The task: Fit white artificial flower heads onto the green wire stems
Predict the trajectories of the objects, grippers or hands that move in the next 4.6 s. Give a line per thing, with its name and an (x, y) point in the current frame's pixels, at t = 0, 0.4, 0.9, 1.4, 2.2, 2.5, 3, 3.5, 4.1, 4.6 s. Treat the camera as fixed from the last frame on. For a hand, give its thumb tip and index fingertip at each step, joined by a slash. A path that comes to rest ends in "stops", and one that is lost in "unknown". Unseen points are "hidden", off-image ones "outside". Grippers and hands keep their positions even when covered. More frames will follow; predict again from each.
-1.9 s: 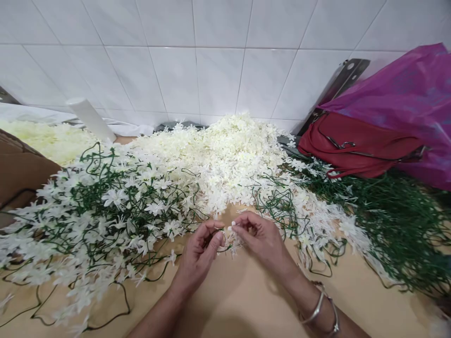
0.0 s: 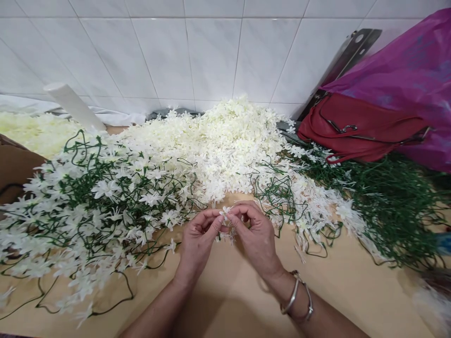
green wire stem: hidden hidden hidden hidden (225, 216) (226, 224) (229, 250) (229, 248) (229, 247) (233, 247)
white artificial flower head: (225, 215) (226, 216) (230, 220) (231, 223) (239, 222) (241, 217) (234, 225) (233, 223) (230, 225) (235, 222)
left hand: (227, 215)/(223, 214) (226, 220)/(225, 218) (226, 223)/(227, 222) (227, 225)/(227, 218) (221, 218)/(218, 212) (226, 220)/(224, 219) (230, 223)/(228, 222) (229, 223)/(230, 229) (230, 224)/(231, 230) (231, 225)/(234, 233)
right hand: (231, 213)/(229, 216) (229, 216)/(228, 220) (232, 218)/(230, 208) (234, 219)/(234, 225) (240, 215)/(244, 214) (242, 216)/(242, 212) (237, 223)/(239, 221) (233, 223)/(237, 224) (230, 223)/(235, 225) (236, 221)/(239, 223)

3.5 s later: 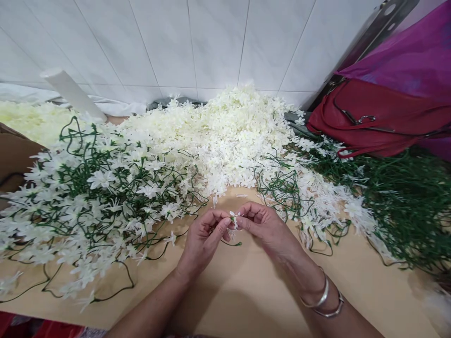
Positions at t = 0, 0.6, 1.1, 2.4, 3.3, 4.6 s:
white artificial flower head: (234, 218) (231, 220) (236, 217) (239, 223) (236, 231) (244, 244)
left hand: (230, 218)/(231, 223) (231, 219)/(232, 225) (232, 220)/(235, 227) (235, 224)/(240, 231) (226, 235)/(224, 247) (225, 204)/(220, 193)
right hand: (234, 218)/(238, 219) (231, 217)/(236, 220) (237, 216)/(241, 218) (236, 222)/(241, 222) (234, 210)/(232, 209) (245, 193)/(240, 196)

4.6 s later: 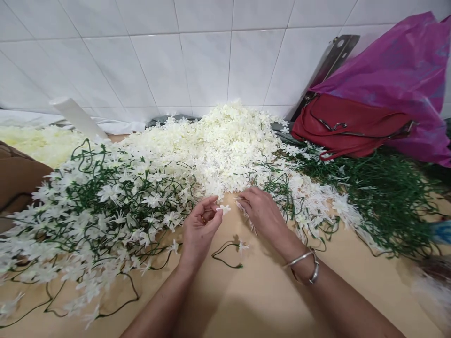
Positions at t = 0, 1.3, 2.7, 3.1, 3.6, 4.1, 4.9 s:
white artificial flower head: (224, 208) (235, 213) (222, 210) (223, 212) (225, 212) (231, 212) (234, 214)
left hand: (223, 208)/(218, 200) (236, 215)/(233, 210) (223, 209)/(218, 209) (226, 210)/(220, 214) (226, 211)/(224, 214) (228, 212)/(230, 212) (230, 216)/(231, 220)
right hand: (241, 198)/(236, 202) (239, 213)/(239, 216) (241, 208)/(245, 213) (243, 207)/(242, 210) (244, 206)/(239, 206) (232, 213)/(233, 216) (237, 214)/(239, 218)

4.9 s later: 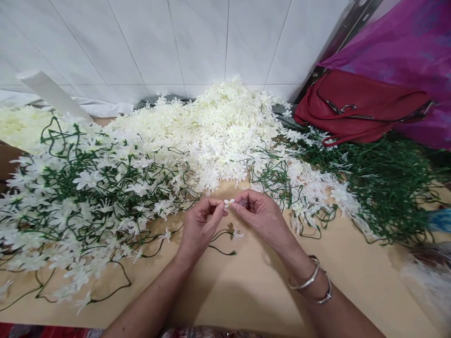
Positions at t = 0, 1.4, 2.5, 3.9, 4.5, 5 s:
white artificial flower head: (228, 203) (227, 201) (230, 200) (229, 207) (226, 212) (231, 206)
right hand: (231, 203)/(234, 206) (233, 202)/(231, 205) (231, 201)/(231, 197) (230, 206)/(232, 211) (227, 209)/(226, 206) (231, 203)/(233, 200)

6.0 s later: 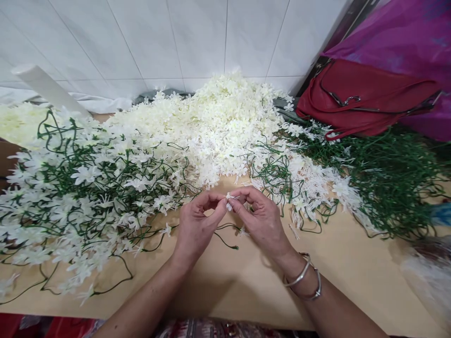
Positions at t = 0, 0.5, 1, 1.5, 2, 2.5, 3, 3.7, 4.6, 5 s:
white artificial flower head: (229, 201) (231, 196) (232, 194) (234, 192) (235, 191) (234, 193) (234, 194) (234, 195) (235, 192) (243, 192)
left hand: (226, 200)/(228, 203) (229, 202)/(235, 200) (233, 198)/(232, 201) (232, 195)/(232, 200) (230, 197)/(235, 200) (230, 196)/(232, 199) (231, 198)/(234, 202) (232, 196)/(232, 196) (229, 195)/(228, 190) (225, 205)/(228, 200)
right hand: (231, 199)/(227, 198) (235, 199)/(231, 199) (235, 200)/(232, 203) (235, 197)/(234, 199) (236, 199)/(235, 198) (234, 196)/(237, 200) (232, 197)/(233, 200) (233, 196)/(234, 197) (236, 193)/(240, 185) (243, 188)/(243, 188)

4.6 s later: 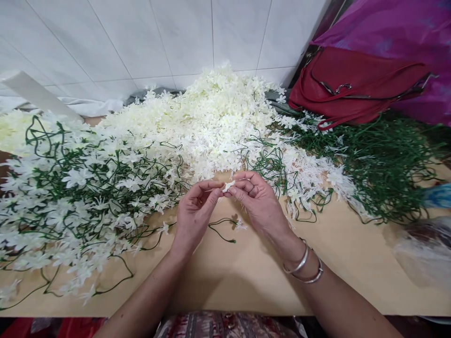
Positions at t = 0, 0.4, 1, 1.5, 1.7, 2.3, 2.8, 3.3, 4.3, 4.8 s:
green wire stem: (221, 230) (221, 230) (232, 232) (215, 215) (210, 215) (211, 218) (209, 221) (208, 222) (209, 224) (199, 232)
white artificial flower head: (240, 224) (240, 224) (240, 224) (231, 215) (229, 218) (232, 217) (227, 218) (225, 221) stops
white artificial flower head: (228, 187) (236, 186) (239, 183) (230, 196) (226, 198) (221, 201) (216, 204) (216, 204) (217, 205) (212, 202)
left hand: (222, 190)/(222, 186) (219, 200)/(222, 195) (235, 245)/(234, 244) (218, 209)/(218, 208) (217, 206)/(217, 203) (217, 205)/(217, 206) (214, 203)/(214, 207) (213, 203)/(214, 209) (214, 206)/(216, 211) (200, 204)/(205, 205)
right hand: (229, 188)/(233, 179) (236, 182)/(237, 182) (238, 185)/(241, 181) (229, 194)/(228, 196) (225, 198)/(225, 200) (218, 200)/(221, 205) (213, 201)/(218, 204) (212, 202)/(217, 205) (213, 203)/(220, 207) (227, 192)/(225, 189)

